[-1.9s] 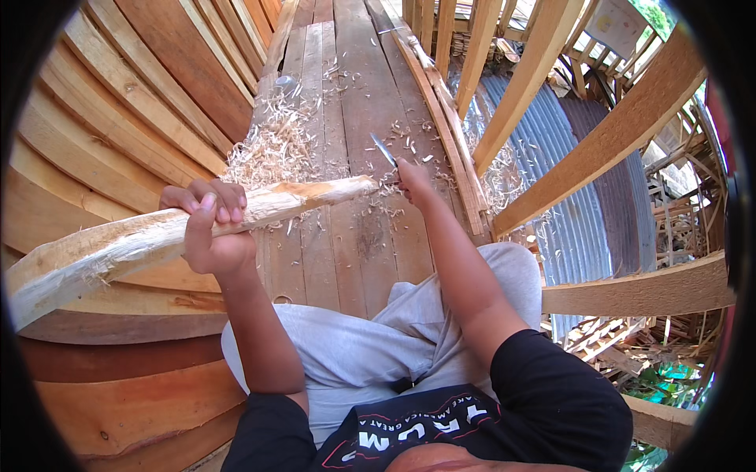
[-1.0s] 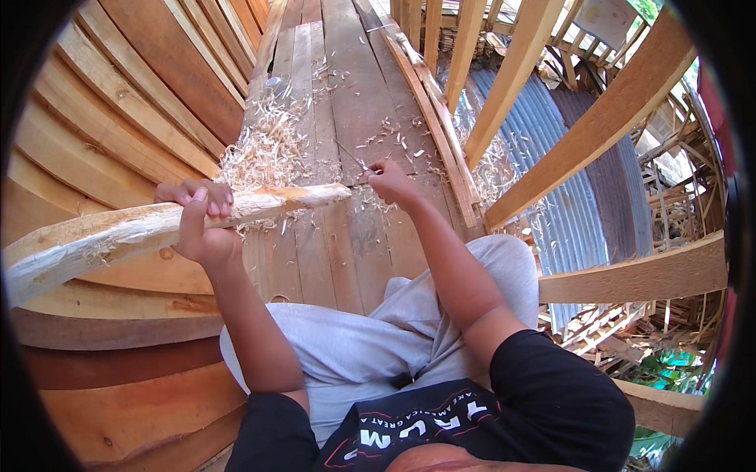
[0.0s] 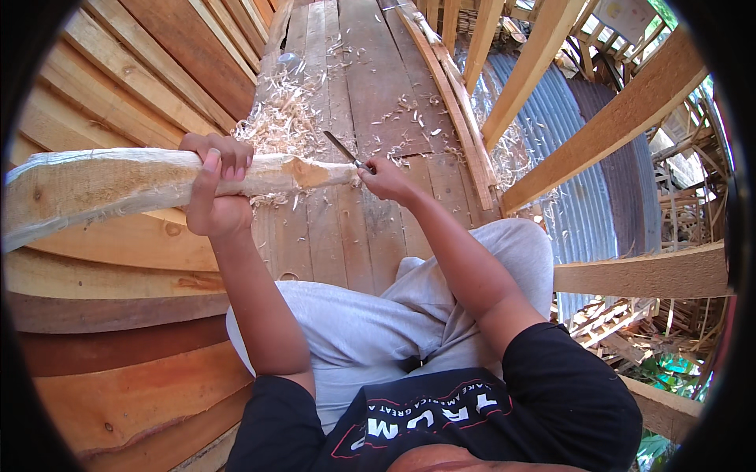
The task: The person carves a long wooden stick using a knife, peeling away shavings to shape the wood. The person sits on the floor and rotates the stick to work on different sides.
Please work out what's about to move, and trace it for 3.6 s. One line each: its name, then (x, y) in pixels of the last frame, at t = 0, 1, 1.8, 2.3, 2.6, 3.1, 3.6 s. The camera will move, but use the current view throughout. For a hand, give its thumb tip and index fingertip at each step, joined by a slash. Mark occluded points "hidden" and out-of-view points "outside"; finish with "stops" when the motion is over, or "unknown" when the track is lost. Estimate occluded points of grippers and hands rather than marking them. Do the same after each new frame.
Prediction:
long wooden stick: (189, 178) (195, 180) (194, 183) (198, 187) (190, 197) (198, 192) (183, 191)
carving knife: (352, 158) (321, 166) (321, 168) (332, 168) (315, 176) (333, 172) (358, 166)
left hand: (211, 164)/(210, 163) (232, 166)/(219, 163) (227, 181)/(213, 175) (218, 191)/(207, 195) (207, 199)/(197, 196) (218, 201)/(208, 196) (225, 190)/(214, 186)
right hand: (358, 175)/(361, 173) (349, 164)/(355, 180) (346, 167)/(353, 179) (353, 168)/(359, 184) (339, 173)/(348, 189) (350, 168)/(357, 183) (370, 166)/(373, 180)

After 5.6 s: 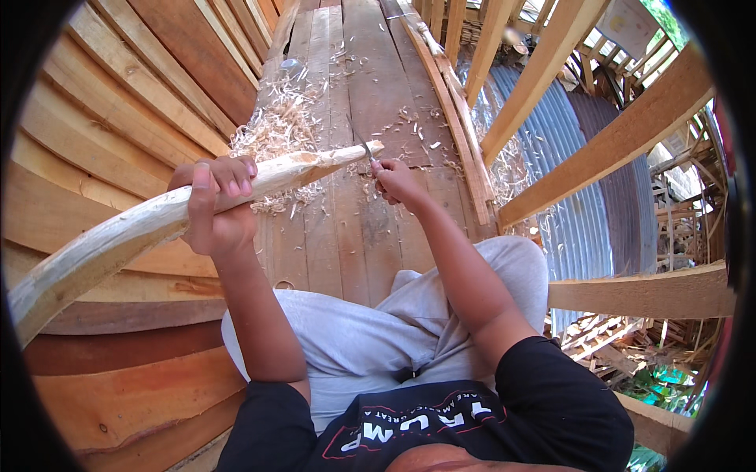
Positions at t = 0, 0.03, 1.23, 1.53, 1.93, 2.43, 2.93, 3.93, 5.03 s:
long wooden stick: (198, 199) (199, 201) (224, 180) (222, 184) (227, 183) (225, 184) (183, 203) (180, 207) (192, 207)
carving knife: (369, 153) (370, 152) (344, 161) (359, 160) (355, 160) (337, 163) (333, 160) (344, 157) (338, 163)
left hand: (199, 179)/(208, 185) (201, 182)/(209, 189) (199, 163)/(185, 169) (198, 170)/(184, 176) (206, 165)/(194, 174) (200, 164)/(186, 175) (205, 166)/(190, 177) (210, 168)/(191, 181) (205, 171)/(186, 183)
right hand: (371, 166)/(374, 180) (373, 164)/(375, 178) (369, 165)/(370, 182) (372, 164)/(373, 180) (370, 162)/(371, 179) (357, 162)/(359, 179) (349, 164)/(351, 180) (361, 159)/(366, 173) (356, 160)/(361, 173)

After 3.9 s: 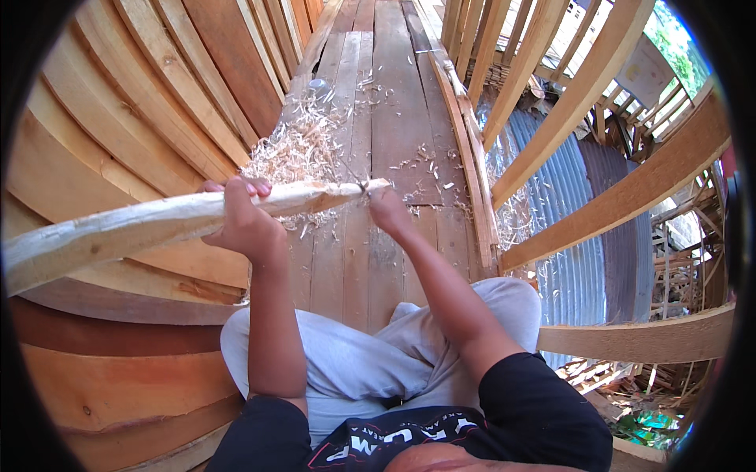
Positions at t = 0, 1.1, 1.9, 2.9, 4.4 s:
long wooden stick: (207, 212) (220, 216) (233, 209) (249, 201) (242, 206)
carving knife: (361, 186) (355, 191) (352, 190) (383, 185) (381, 195)

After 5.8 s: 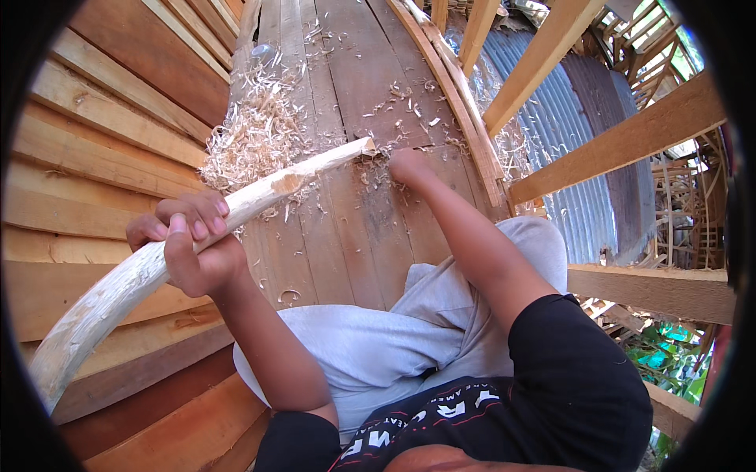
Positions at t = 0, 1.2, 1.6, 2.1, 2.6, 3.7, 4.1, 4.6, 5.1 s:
long wooden stick: (195, 231) (203, 244) (210, 238) (210, 238) (217, 243) (206, 251) (198, 245) (169, 273) (171, 288)
carving knife: (380, 151) (365, 137) (367, 118) (364, 124) (397, 129) (413, 100) (393, 137) (399, 137) (436, 140)
left hand: (176, 223)/(159, 228) (201, 211)/(172, 229) (195, 211)/(171, 237) (181, 224)/(163, 246) (193, 219)/(168, 243) (157, 242)/(135, 259) (141, 234)/(124, 249) (128, 256)/(110, 275) (103, 291)/(96, 304)
right hand: (394, 162)/(395, 164) (373, 151)/(368, 153) (368, 124)/(371, 148) (370, 127)/(380, 147) (393, 124)/(399, 137) (416, 119)/(412, 122) (384, 139)/(385, 139) (401, 157)/(406, 151) (398, 156)/(412, 138)

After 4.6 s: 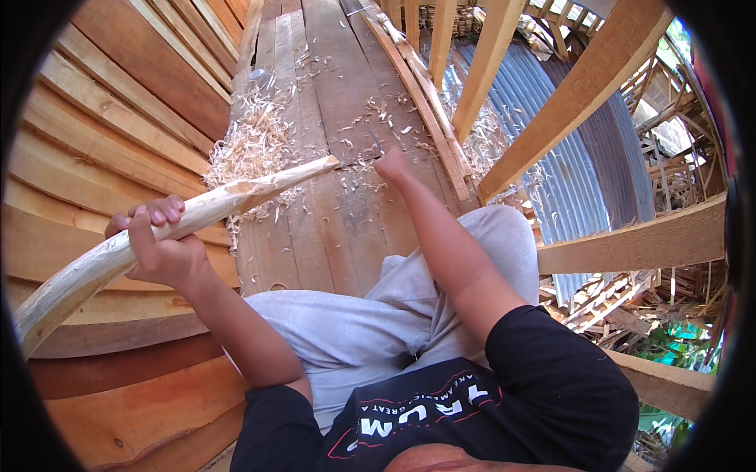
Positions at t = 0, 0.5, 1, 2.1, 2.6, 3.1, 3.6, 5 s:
long wooden stick: (171, 223) (171, 231) (161, 252) (153, 261) (156, 257) (163, 251) stops
carving knife: (378, 144) (412, 145) (412, 145) (419, 143) (419, 166) (426, 168) (407, 200) (418, 157)
left hand: (144, 206)/(128, 218) (122, 225)/(114, 235) (97, 256)/(95, 269) (101, 255)/(95, 266) (107, 246)/(99, 254) (116, 237)/(105, 244) (122, 235)/(109, 239) (124, 233)/(111, 240)
right hand: (382, 163)/(387, 158) (379, 162)/(392, 146) (352, 191)/(363, 173) (418, 156)/(422, 153) (404, 180)/(406, 178) (401, 189)/(404, 189) (394, 200)/(418, 185) (399, 163)/(412, 160)

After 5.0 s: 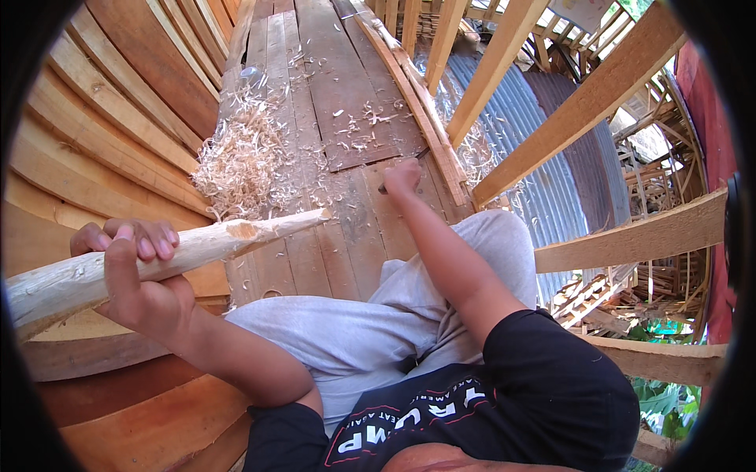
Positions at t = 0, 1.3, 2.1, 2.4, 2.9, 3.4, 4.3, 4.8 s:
long wooden stick: (171, 255) (163, 236) (167, 242) (163, 249) (148, 262) (155, 251) (151, 259) (157, 256)
carving knife: (411, 163) (373, 109) (377, 129) (383, 145) (388, 147) (339, 137) (357, 126) (326, 162)
left hand: (122, 232)/(105, 241) (133, 211)/(117, 218) (120, 223)/(108, 230) (120, 227)/(106, 233) (111, 241)/(96, 248) (114, 232)/(102, 239) (105, 243)/(96, 248) (116, 234)/(103, 236)
right hand: (390, 169)/(404, 166) (379, 125)/(378, 115) (373, 140)/(375, 136) (370, 160)/(376, 156) (376, 156)/(379, 150) (338, 149)/(343, 148) (354, 129)/(357, 128) (322, 170)/(326, 165)

